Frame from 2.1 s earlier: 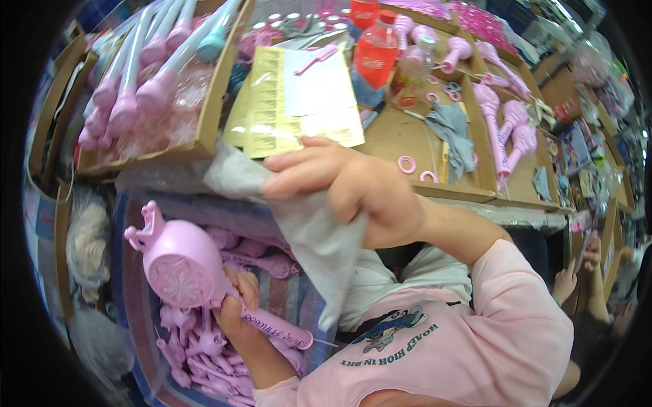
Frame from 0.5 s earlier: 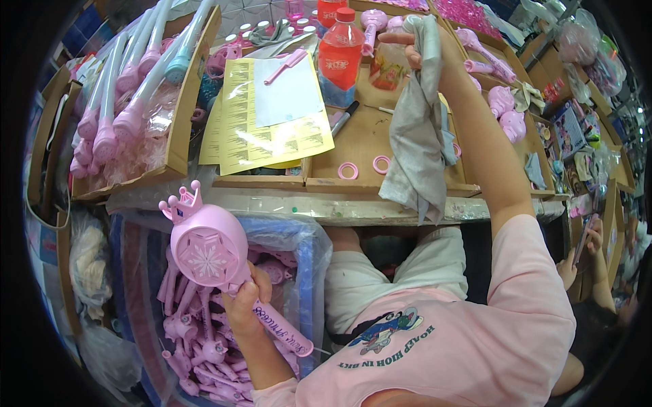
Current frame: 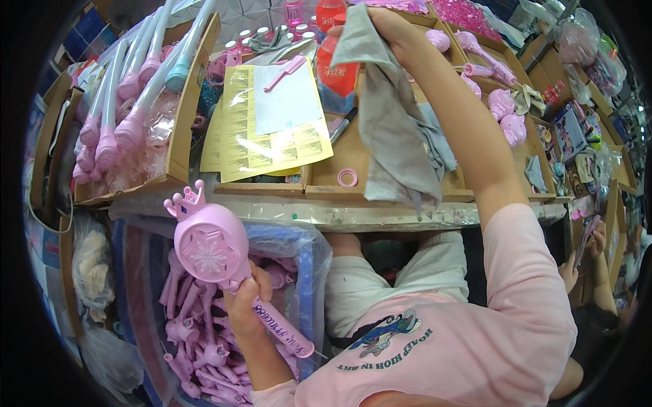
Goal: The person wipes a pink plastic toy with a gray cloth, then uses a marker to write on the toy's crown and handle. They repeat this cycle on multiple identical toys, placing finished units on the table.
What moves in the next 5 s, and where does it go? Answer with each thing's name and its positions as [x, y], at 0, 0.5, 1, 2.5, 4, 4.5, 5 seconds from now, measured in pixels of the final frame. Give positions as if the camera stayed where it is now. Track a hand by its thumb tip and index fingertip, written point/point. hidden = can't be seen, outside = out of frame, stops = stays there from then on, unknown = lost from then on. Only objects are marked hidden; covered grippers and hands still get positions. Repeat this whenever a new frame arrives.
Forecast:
pink crowned toy wand: [232, 275] [229, 283] [253, 262] [330, 230] [358, 270] [362, 274] [364, 276]
light gray cloth: [390, 117] [374, 120] [375, 97] [384, 199] [416, 184] [423, 188] [416, 185]
large red-labeled plastic bottle: [338, 67] [340, 25] [341, 78] [348, 105] stops
left hand: [250, 285]/[253, 274] [247, 291]/[250, 280] [275, 269]/[278, 275] [368, 220]/[357, 218] [387, 296]/[369, 264] [390, 303]/[376, 269] [393, 304]/[378, 268]
right hand: [347, 12]/[333, 18] [379, 40]/[360, 17] [363, 19]/[347, 22] [387, 190]/[370, 154] [415, 192]/[405, 174] [423, 194]/[409, 178] [417, 187]/[406, 179]

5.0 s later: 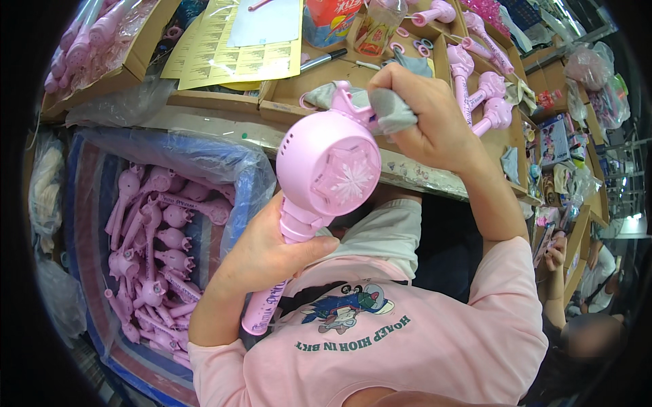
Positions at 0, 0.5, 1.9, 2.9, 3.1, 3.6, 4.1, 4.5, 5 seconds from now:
light gray cloth: [385, 108] [398, 117] [394, 122] [397, 119] [398, 119] [407, 114] [393, 114] [398, 120] [397, 109]
left hand: [333, 249]/[323, 204] [331, 243]/[318, 202] [337, 250]/[326, 210] [332, 246]/[322, 202] [332, 242]/[321, 196] [340, 250]/[327, 214] [343, 244]/[329, 211] [342, 247]/[331, 223] [342, 242]/[328, 223]
right hand: [385, 111]/[374, 98] [404, 114]/[375, 98] [405, 128]/[380, 101] [401, 123]/[379, 97] [400, 129]/[384, 101] [412, 115]/[385, 102] [399, 119]/[381, 100] [403, 129]/[383, 102] [393, 90]/[379, 92]

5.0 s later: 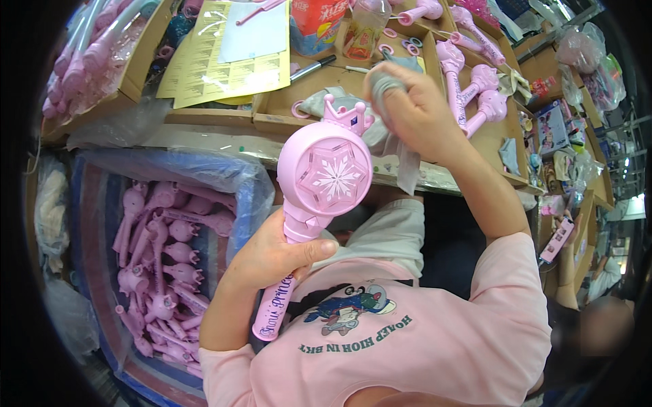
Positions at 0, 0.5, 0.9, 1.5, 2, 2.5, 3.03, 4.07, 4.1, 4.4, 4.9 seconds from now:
pink crowned toy wand: [308, 216] [308, 215] [305, 213] [312, 214] [312, 213] [293, 181] [285, 180] [95, 205] [91, 209] [83, 229] [103, 198]
light gray cloth: [385, 112] [369, 103] [372, 107] [378, 114] [381, 119] [387, 129] [376, 130] [185, 42] [183, 40] hidden hidden
left hand: [339, 246]/[326, 228] [339, 244]/[323, 237] [334, 246]/[318, 244] [337, 247]/[328, 233] [338, 242]/[324, 239] [325, 209]/[307, 180] [310, 191]/[293, 170] [105, 205]/[100, 188] [91, 211]/[92, 193] [68, 250]/[78, 210] [82, 212]/[105, 171]
right hand: [380, 94]/[366, 97] [372, 96]/[367, 101] [375, 102]/[364, 102] [376, 114]/[363, 101] [386, 104]/[366, 97] [416, 92]/[396, 92] [407, 98]/[388, 98] [191, 37]/[191, 29] [184, 42]/[184, 32] [173, 46]/[177, 35] [168, 67]/[173, 53]

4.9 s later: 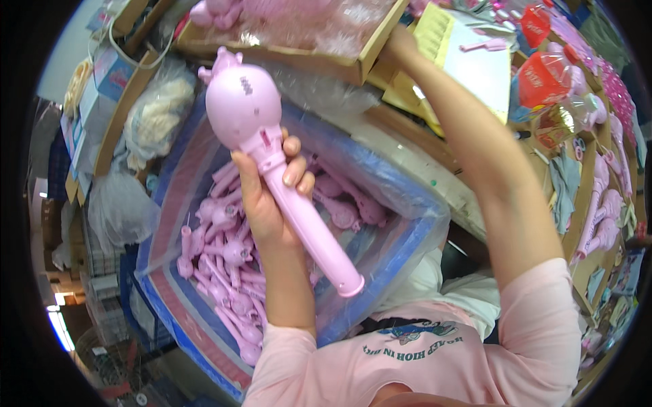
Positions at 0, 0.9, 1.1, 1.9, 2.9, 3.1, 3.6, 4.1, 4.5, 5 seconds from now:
pink crowned toy wand: [267, 158] [298, 134] [369, 153] [491, 168] [630, 180] [622, 175] hidden hidden hidden hidden
pink crowned toy wand: hidden hidden hidden hidden hidden hidden hidden [267, 270] [247, 233] [447, 223]
blue-gray cloth: [565, 183] [565, 183] [565, 183] [565, 183] [565, 183] [565, 183] [565, 183] [565, 183] [565, 183] [576, 160]
left hand: [228, 158]/[282, 129] [271, 135]/[306, 115] [295, 127]/[362, 92] [485, 114]/[466, 87] [272, 215]/[263, 197] [288, 216]/[281, 206] [306, 274]/[289, 258] [283, 302]/[276, 270] [266, 228]/[260, 224] [463, 240]/[459, 204]
right hand: [364, 46]/[372, 34] [371, 246]/[376, 191] [427, 273]/[390, 259] [468, 290]/[500, 246] [612, 187]/[606, 185] [622, 178]/[616, 176] [416, 290]/[412, 270] [467, 279]/[471, 263] [548, 231]/[547, 216] [596, 155]/[588, 147]

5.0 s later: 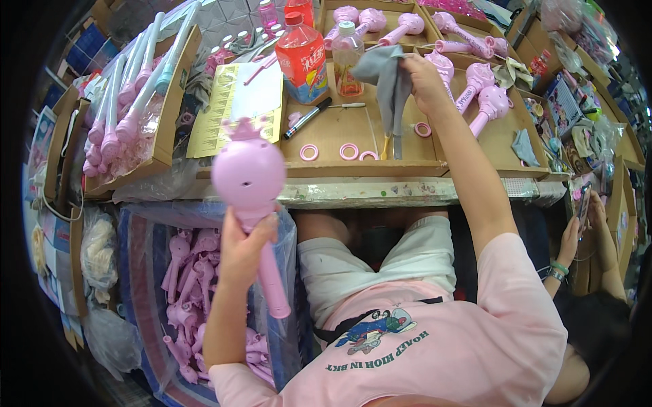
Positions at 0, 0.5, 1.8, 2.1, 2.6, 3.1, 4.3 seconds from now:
pink crowned toy wand: [255, 214] [304, 200] [320, 202] [327, 208] [344, 222] [346, 225] [334, 204]
blue-gray cloth: [387, 79] [299, 137] [388, 121] [366, 109] [393, 107] [393, 122] [374, 104]
left hand: [273, 217]/[261, 196] [329, 197]/[301, 170] [342, 220]/[325, 185] [341, 219]/[316, 173] [358, 249]/[354, 203] [349, 248]/[365, 228] [353, 226]/[322, 181]
right hand: [398, 58]/[389, 59] [305, 180]/[303, 154] [404, 99]/[394, 98] [360, 102]/[348, 95] [395, 88]/[388, 101] [382, 120]/[374, 124] [381, 98]/[357, 106]

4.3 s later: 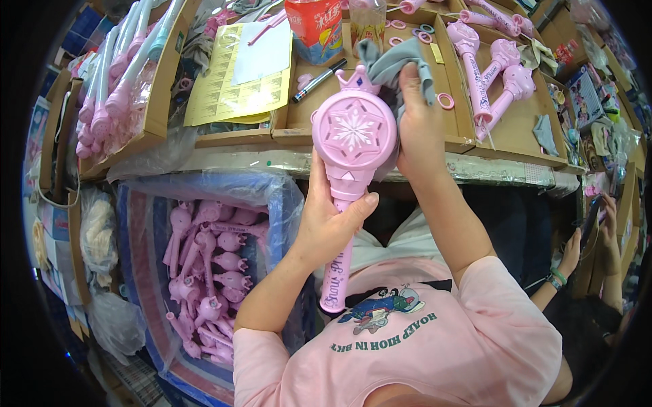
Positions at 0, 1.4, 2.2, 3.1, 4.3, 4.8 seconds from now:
pink crowned toy wand: [348, 178] [326, 260] [322, 186] [279, 179] [261, 193] [298, 184]
blue-gray cloth: [399, 69] [345, 151] [351, 147] [309, 191] [342, 244] [352, 191]
left hand: [370, 204]/[335, 151] [363, 197]/[336, 152] [271, 160]/[326, 149] [266, 181]/[296, 153] [221, 203]/[270, 153] [276, 186]/[306, 163]
right hand: [410, 63]/[380, 69] [342, 177]/[332, 160] [347, 200]/[323, 179] [314, 234]/[299, 185] [332, 265]/[297, 243] [333, 210]/[327, 195]

